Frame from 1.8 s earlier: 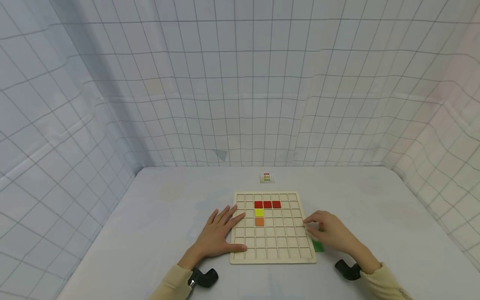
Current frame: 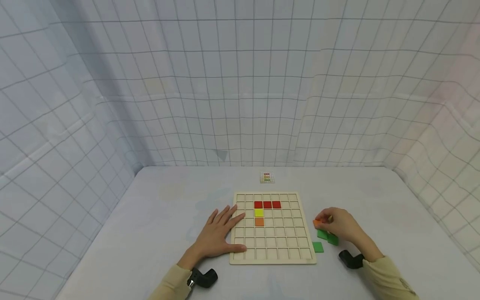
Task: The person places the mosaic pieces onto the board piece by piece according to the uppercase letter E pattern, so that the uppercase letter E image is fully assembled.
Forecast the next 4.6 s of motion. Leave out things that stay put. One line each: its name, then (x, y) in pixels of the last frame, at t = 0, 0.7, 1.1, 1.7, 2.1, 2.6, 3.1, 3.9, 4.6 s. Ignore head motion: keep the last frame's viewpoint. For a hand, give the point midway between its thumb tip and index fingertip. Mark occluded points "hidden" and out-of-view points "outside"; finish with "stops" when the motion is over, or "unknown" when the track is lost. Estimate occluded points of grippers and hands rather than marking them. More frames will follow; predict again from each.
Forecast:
orange square tile: (318, 223) (314, 220) (315, 220) (307, 216) (284, 220) (271, 222) stops
right hand: (307, 224) (305, 221) (307, 222) (296, 215) (274, 220) (263, 221) (262, 221) (263, 224) (275, 233)

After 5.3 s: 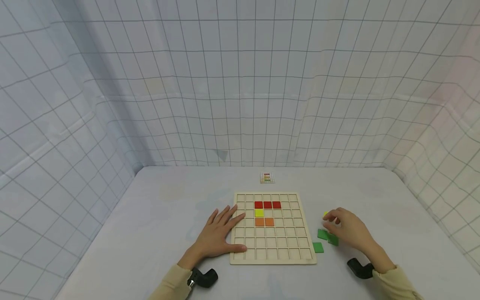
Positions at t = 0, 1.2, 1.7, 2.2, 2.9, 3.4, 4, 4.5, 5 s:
orange square tile: hidden (336, 230) (332, 227) (301, 222) (282, 222) stops
right hand: (315, 223) (326, 230) (322, 229) (292, 224) (274, 222) (272, 221) (272, 223) (276, 226) (298, 221)

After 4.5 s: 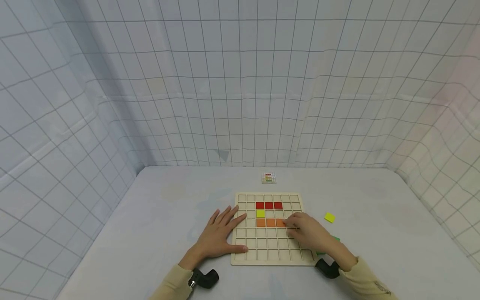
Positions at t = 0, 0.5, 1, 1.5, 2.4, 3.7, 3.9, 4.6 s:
yellow square tile: (330, 217) (330, 217) (330, 218) (329, 219) (327, 222) (274, 231) (268, 231) (261, 232)
right hand: (278, 227) (299, 222) (317, 219) (318, 221) (318, 225) (268, 233) (263, 232) (255, 231)

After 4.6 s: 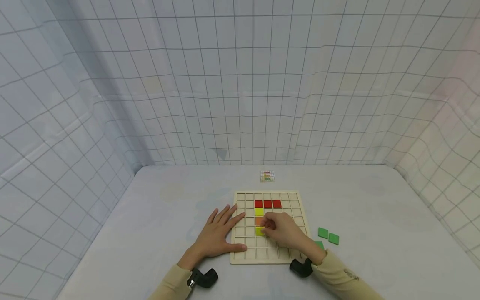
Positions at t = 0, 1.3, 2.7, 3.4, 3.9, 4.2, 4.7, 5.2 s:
green square tile: (319, 244) hidden (318, 246) (317, 244) (318, 244) (319, 243) (319, 242) (302, 235)
right hand: (254, 230) (259, 237) (307, 248) (309, 245) (308, 245) (308, 245) (308, 241) (292, 237)

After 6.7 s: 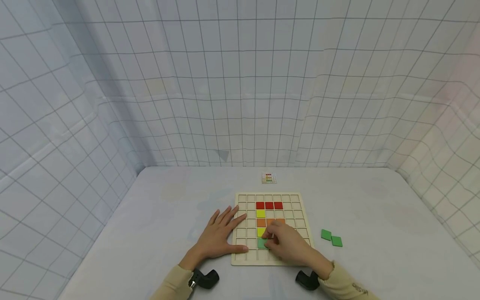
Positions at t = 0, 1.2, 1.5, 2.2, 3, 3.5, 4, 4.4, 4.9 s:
green square tile: (326, 235) (326, 235) (326, 235) (326, 235) (319, 236) (300, 236) (277, 243) (273, 243) (272, 244)
right hand: (257, 242) (293, 237) (313, 233) (317, 237) (312, 236) (292, 237) (270, 243) stops

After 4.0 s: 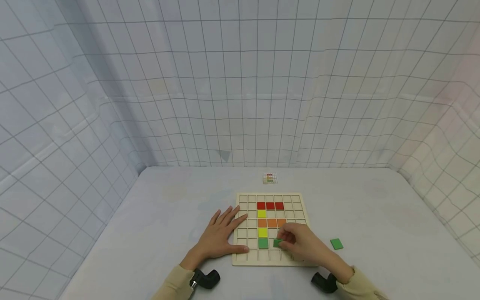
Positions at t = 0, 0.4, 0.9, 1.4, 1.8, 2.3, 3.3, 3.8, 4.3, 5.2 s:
green square tile: (337, 244) (337, 244) (337, 244) (337, 244) (337, 244) (337, 244) (331, 241) (328, 240) (312, 235) (285, 244)
right hand: (271, 242) (268, 241) (269, 244) (272, 249) (292, 242) (318, 238) (319, 242) (316, 241) (299, 237) (278, 243)

